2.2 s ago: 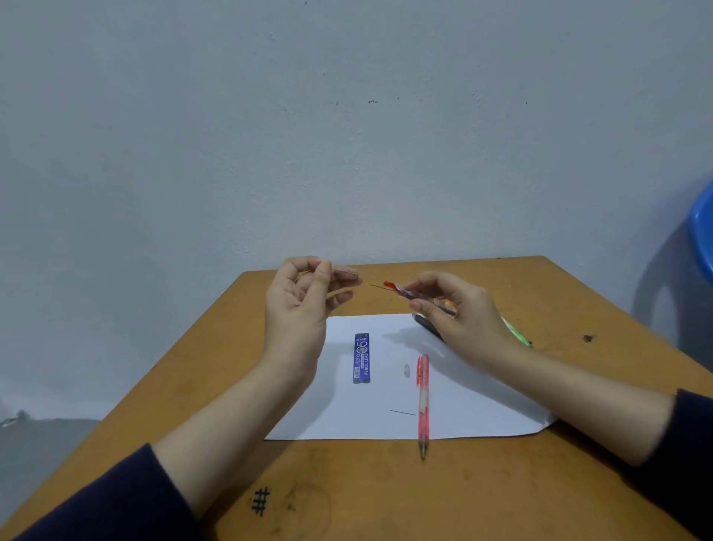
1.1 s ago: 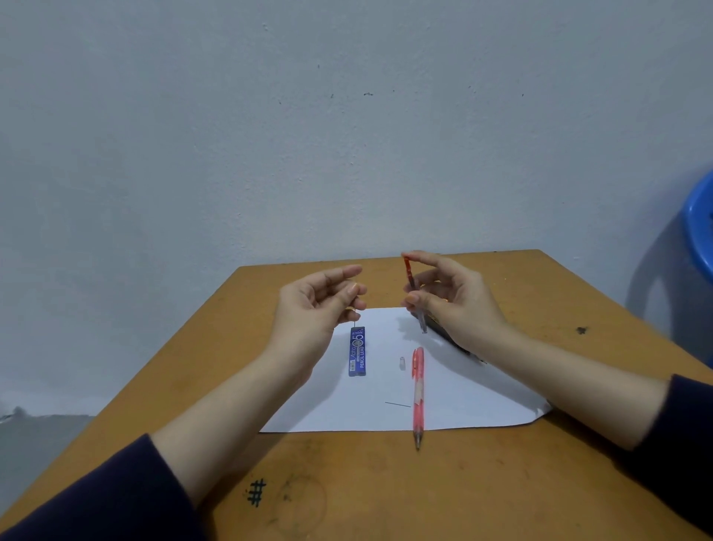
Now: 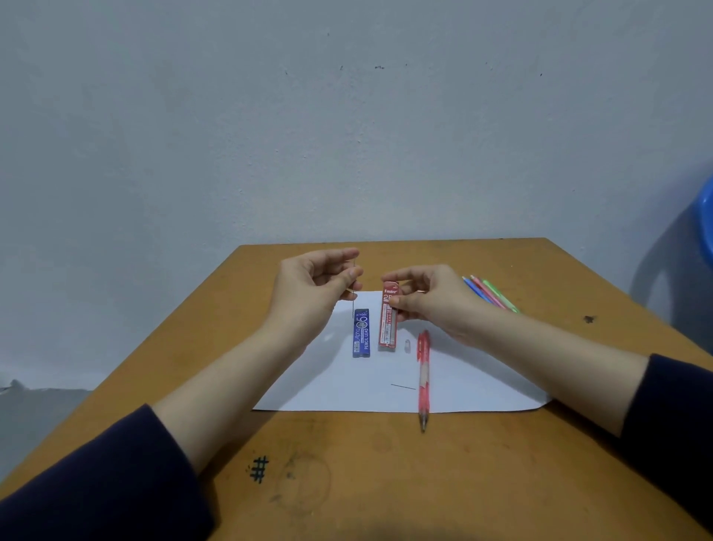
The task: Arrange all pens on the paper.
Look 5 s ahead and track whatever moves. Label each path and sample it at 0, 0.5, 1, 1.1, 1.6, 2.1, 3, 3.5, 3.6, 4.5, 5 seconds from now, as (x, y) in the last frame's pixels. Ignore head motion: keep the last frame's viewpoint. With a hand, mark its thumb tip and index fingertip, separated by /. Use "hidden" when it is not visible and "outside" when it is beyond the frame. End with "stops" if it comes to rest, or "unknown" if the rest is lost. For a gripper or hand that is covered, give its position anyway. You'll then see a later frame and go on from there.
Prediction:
red lead refill case: (389, 317) (386, 327) (389, 334) stops
thin pencil lead: (354, 299) (354, 300) (356, 301) (356, 301) (356, 302) (357, 302) (355, 264) (360, 266) (361, 266) (365, 266) (368, 269)
pink mechanical pencil: (423, 379) (423, 379) (423, 379) (423, 379) (423, 379) (447, 360) (405, 305) (404, 303) (405, 304) stops
left hand: (356, 273)/(358, 251) (357, 272)/(359, 252) (358, 276)/(361, 256) (357, 277)/(361, 258) (357, 277)/(361, 258) (358, 277)/(361, 258) (330, 242)/(323, 229) (336, 246)/(329, 230) (336, 246)/(329, 230) (343, 250)/(338, 235) (354, 257)/(350, 241)
right hand: (390, 302)/(381, 284) (385, 308)/(381, 290) (391, 299)/(386, 274) (403, 297)/(398, 270) (397, 362)/(423, 313) (425, 342)/(417, 310) (398, 308)/(377, 274) stops

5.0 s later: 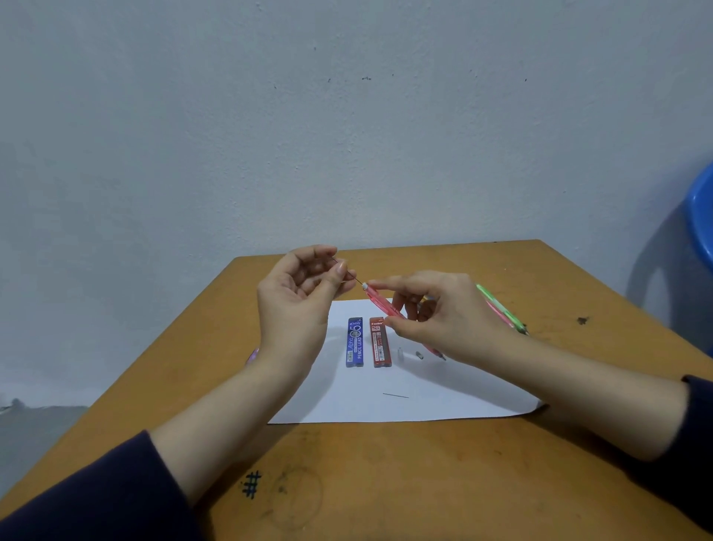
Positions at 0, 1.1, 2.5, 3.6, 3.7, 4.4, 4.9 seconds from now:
pink mechanical pencil: (398, 316) (378, 312) (371, 308) (378, 302) (378, 303) (363, 293) (363, 297)
small pencil eraser plug: (419, 355) (419, 355) (403, 285) (395, 290) (394, 290) (380, 278) (381, 281)
left hand: (342, 267)/(337, 252) (371, 282)/(366, 255) (383, 294)/(386, 280) (390, 302)/(393, 286) (389, 302)/(392, 287) (375, 288)/(375, 278) (375, 290)/(376, 279)
right hand: (385, 315)/(366, 278) (376, 320)/(373, 285) (406, 292)/(404, 286) (396, 294)/(393, 290) (395, 299)/(393, 292) (397, 330)/(389, 320) (394, 352)/(389, 344)

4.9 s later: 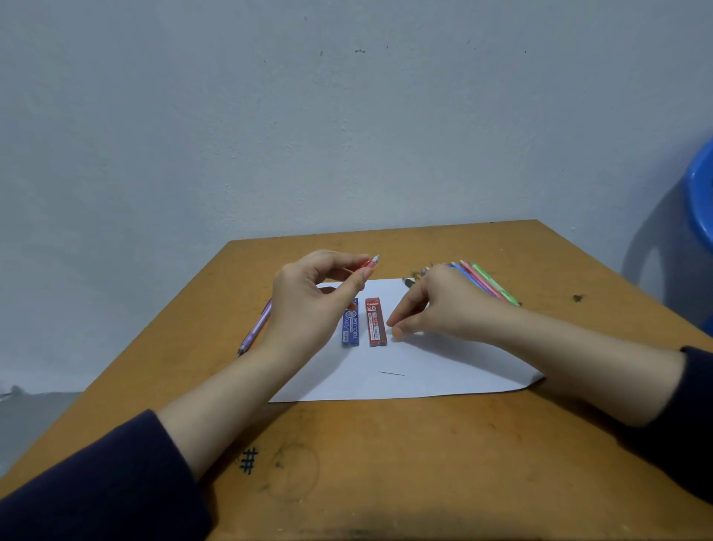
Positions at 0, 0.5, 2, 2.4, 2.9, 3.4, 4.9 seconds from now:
pink mechanical pencil: (358, 276) (362, 278) (392, 262) (417, 281) (428, 290) (430, 293) (419, 277)
clear pencil cap: (393, 332) (396, 269) (427, 218) (446, 224) (471, 230) hidden hidden
left hand: (370, 269)/(371, 258) (370, 274)/(374, 263) (378, 292)/(380, 266) (389, 285)/(403, 328) (372, 264)/(440, 352) (375, 262)/(444, 358) (404, 304)/(418, 326)
right hand: (389, 331)/(385, 323) (399, 276)/(395, 264) (420, 225)/(417, 225) (442, 217)/(427, 231) (458, 220)/(472, 247) (462, 226)/(477, 251) (431, 225)/(431, 228)

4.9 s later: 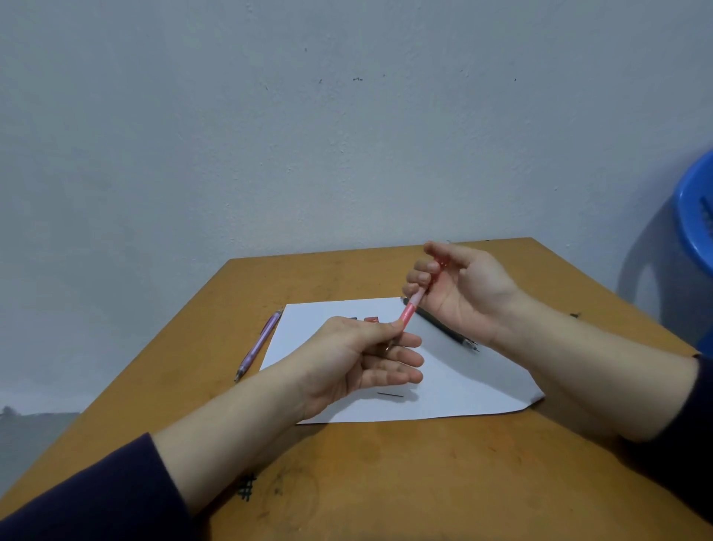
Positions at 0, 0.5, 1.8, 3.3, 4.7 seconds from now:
pink mechanical pencil: (417, 299) (419, 278) (415, 311) (416, 328) (416, 328)
clear pencil cap: hidden (433, 223) (403, 300) (396, 301) hidden
purple mechanical pencil: (258, 346) (258, 346) (258, 346) (285, 308) (357, 319)
clear pencil cap: hidden hidden (281, 312) (295, 301) (387, 305)
left hand: (402, 325)/(416, 347) (394, 315)/(405, 335) (373, 334)/(361, 303) (292, 306)/(286, 313) (353, 320)/(365, 314)
right hand: (428, 246)/(428, 250) (404, 268)/(406, 239) (416, 305)/(421, 307) (356, 375)/(336, 331) (394, 298)/(388, 300)

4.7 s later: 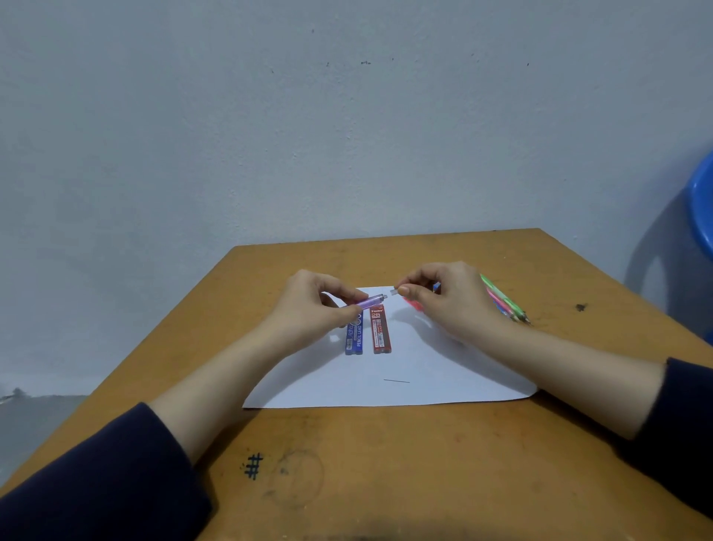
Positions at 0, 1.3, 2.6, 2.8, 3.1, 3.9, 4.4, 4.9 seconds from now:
purple mechanical pencil: (363, 305) (365, 301) (434, 354) (435, 368) stops
clear pencil cap: (393, 292) (403, 328) stops
blue lead refill case: (354, 334) (354, 334) (354, 334) (354, 334) (354, 334) (354, 334) (351, 324) (362, 285)
left hand: (358, 307)/(371, 301) (359, 305)/(372, 296) (347, 303)/(346, 281) (349, 310)/(341, 287) (346, 310)/(341, 291) (325, 306)/(322, 288) (326, 305)/(323, 288) (345, 268)/(355, 260)
right hand: (400, 285)/(394, 287) (402, 302)/(388, 294) (413, 306)/(413, 309) (420, 323)/(413, 315) (415, 321)/(408, 307) (353, 319)/(352, 284) (344, 354)/(353, 301) (349, 326)/(358, 242)

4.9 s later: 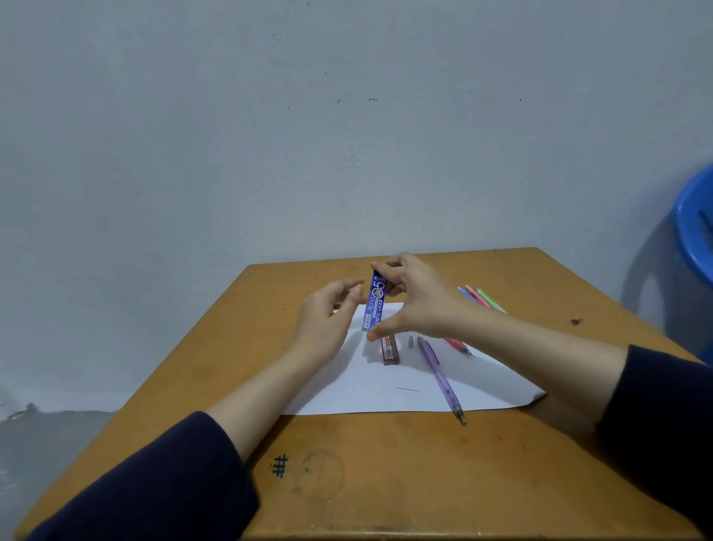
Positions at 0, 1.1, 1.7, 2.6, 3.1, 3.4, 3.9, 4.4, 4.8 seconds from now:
blue lead refill case: (374, 301) (392, 309) (390, 313) (402, 304) (427, 270) (423, 292) stops
left hand: (358, 286)/(366, 279) (368, 305)/(399, 298) (358, 310)/(393, 303) (380, 298)/(400, 299) (374, 289)/(400, 297) (364, 282)/(406, 300) (365, 284)/(408, 302) stops
right hand: (362, 339)/(369, 262) (418, 310)/(411, 287) (421, 319)/(414, 308) (409, 318)/(405, 300) (426, 288)/(420, 261) (433, 297)/(411, 275) (431, 288)/(413, 279) stops

